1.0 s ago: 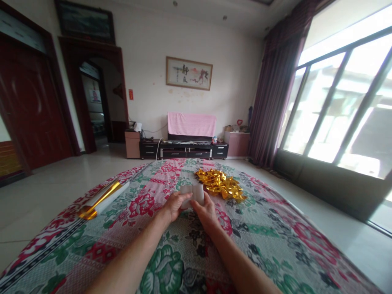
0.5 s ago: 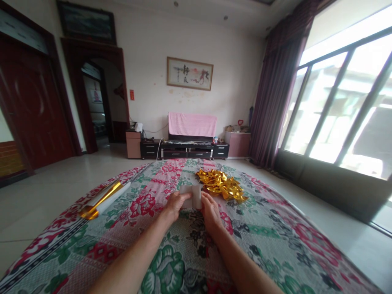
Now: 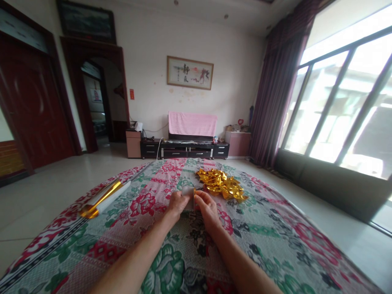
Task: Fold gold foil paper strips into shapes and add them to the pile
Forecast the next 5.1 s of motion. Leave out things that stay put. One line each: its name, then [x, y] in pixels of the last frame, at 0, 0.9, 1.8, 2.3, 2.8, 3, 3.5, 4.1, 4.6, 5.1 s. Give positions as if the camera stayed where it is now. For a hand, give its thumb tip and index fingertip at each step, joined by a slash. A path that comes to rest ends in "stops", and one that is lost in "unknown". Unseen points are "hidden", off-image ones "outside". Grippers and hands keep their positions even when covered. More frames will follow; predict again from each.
small gold foil paper sheet: [191, 198] [194, 198] [193, 201] [196, 198] [192, 192] [193, 193] [192, 203] [191, 205] [190, 206] [188, 207]
left hand: [193, 195]/[193, 196] [194, 193]/[196, 195] [197, 198]/[197, 199] [197, 205]/[196, 204] [193, 198]/[190, 197] [194, 200]/[191, 199] [192, 200]/[191, 201] [187, 203]/[191, 191] [187, 201]/[190, 198] [185, 200]/[187, 200]
right hand: [195, 196]/[194, 194] [197, 196]/[195, 194] [197, 195]/[195, 194] [202, 193]/[198, 195] [195, 198]/[195, 193] [197, 197]/[194, 193] [197, 199]/[196, 193] [196, 202]/[193, 202] [195, 203]/[193, 206] [194, 203]/[192, 206]

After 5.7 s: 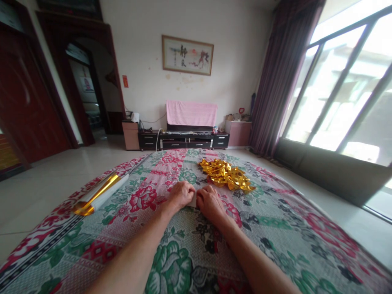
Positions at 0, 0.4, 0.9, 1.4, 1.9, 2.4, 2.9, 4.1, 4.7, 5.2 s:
left hand: [192, 192]/[195, 192] [192, 193]/[196, 194] [192, 193]/[195, 194] [192, 193]/[195, 195] [192, 193]/[195, 195] [192, 193]/[194, 196] [190, 194]/[196, 193] [189, 194]/[194, 198] [190, 194]/[193, 199] [185, 198]/[192, 198]

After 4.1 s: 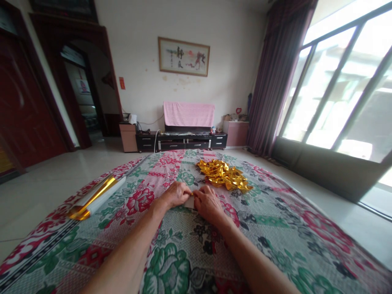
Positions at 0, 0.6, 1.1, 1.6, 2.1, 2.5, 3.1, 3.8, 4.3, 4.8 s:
left hand: [187, 195]/[192, 198] [188, 195]/[191, 199] [183, 199]/[190, 199] [177, 205]/[187, 199] [191, 189]/[191, 186] [191, 191]/[191, 187] [181, 196]/[187, 191] [188, 197]/[193, 201] [186, 200]/[193, 202] [189, 202]/[193, 200]
right hand: [197, 197]/[193, 196] [197, 197]/[193, 195] [196, 197]/[193, 198] [196, 196]/[194, 199] [196, 197]/[193, 196] [196, 197]/[194, 198] [196, 197]/[193, 197] [199, 194]/[197, 194] [193, 207]/[194, 201] [194, 201]/[197, 203]

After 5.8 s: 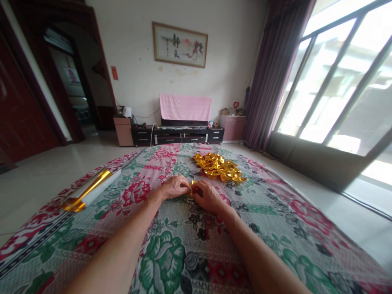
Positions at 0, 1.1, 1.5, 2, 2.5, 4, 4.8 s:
right hand: [196, 194]/[192, 193] [195, 196]/[192, 192] [197, 192]/[193, 193] [194, 193]/[192, 192] [194, 194]/[191, 196] [199, 198]/[190, 198] [199, 189]/[196, 178]

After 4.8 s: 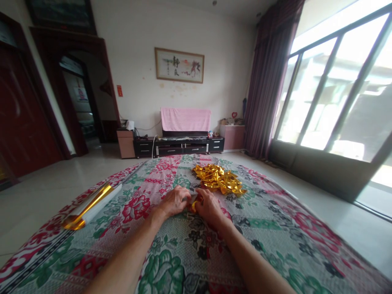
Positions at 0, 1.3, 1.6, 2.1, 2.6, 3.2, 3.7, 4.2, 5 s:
left hand: [186, 202]/[191, 203] [194, 207]/[195, 210] [192, 208]/[195, 211] [189, 205]/[193, 210] [193, 204]/[192, 210] [189, 205]/[196, 209] [186, 201]/[194, 203] [188, 200]/[196, 195] [189, 201]/[194, 203]
right hand: [199, 203]/[196, 191] [204, 199]/[201, 201] [202, 201]/[199, 206] [203, 202]/[199, 205] [200, 201]/[199, 205] [202, 202]/[200, 206] [196, 201]/[191, 204] [196, 201]/[191, 200] [194, 204]/[189, 204]

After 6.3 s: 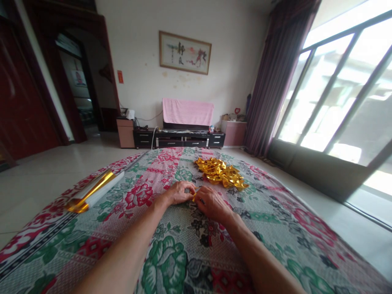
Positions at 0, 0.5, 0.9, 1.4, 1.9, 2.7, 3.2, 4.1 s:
left hand: [193, 196]/[194, 196] [191, 197]/[193, 198] [192, 199]/[194, 198] [190, 193]/[195, 196] [188, 191]/[197, 186] [192, 193]/[195, 198] stops

